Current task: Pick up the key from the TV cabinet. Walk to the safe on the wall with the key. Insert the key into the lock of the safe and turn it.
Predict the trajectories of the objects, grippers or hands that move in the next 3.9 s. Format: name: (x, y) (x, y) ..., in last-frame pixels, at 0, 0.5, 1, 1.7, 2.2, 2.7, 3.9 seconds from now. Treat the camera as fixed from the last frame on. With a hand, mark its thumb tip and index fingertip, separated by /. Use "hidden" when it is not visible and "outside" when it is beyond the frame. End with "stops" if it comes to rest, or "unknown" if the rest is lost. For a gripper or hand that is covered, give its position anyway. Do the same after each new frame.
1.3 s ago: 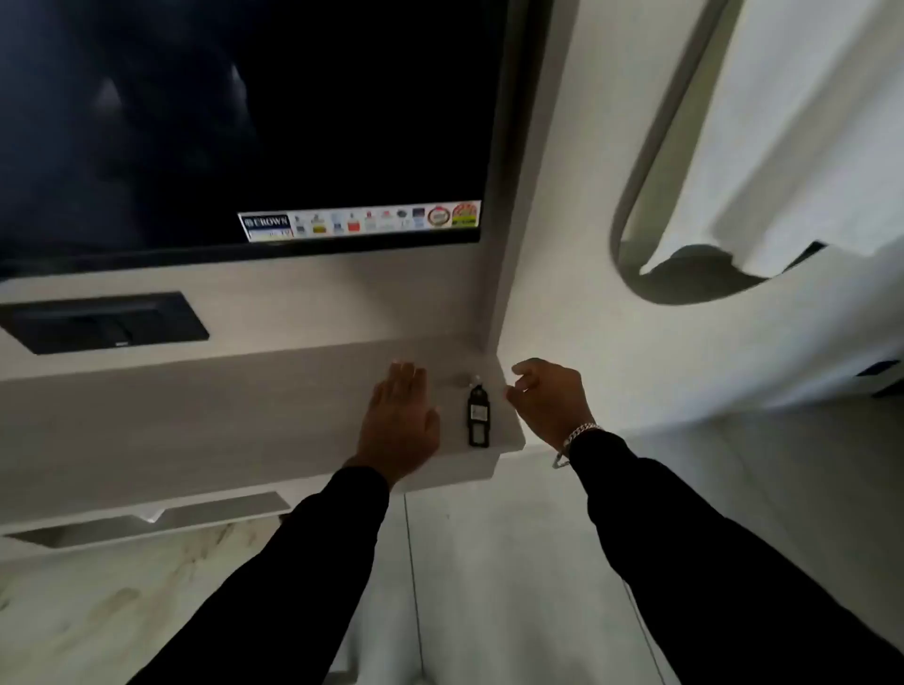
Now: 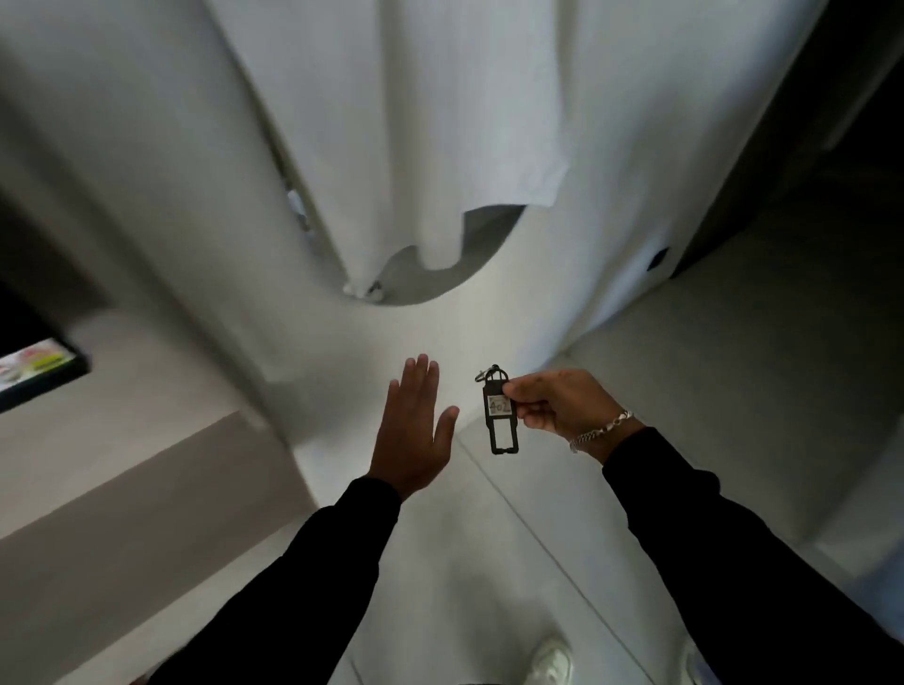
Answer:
key with black tag and ring: (499, 408) (695, 272) (769, 165) (849, 63) outside outside outside
left hand: (448, 408)/(430, 364) (642, 261)/(633, 231) (746, 151)/(738, 129) (816, 27)/outside outside outside outside
right hand: (505, 394)/(506, 395) (693, 269)/(692, 271) (772, 165)/(766, 175) (842, 69)/(839, 67) outside outside outside

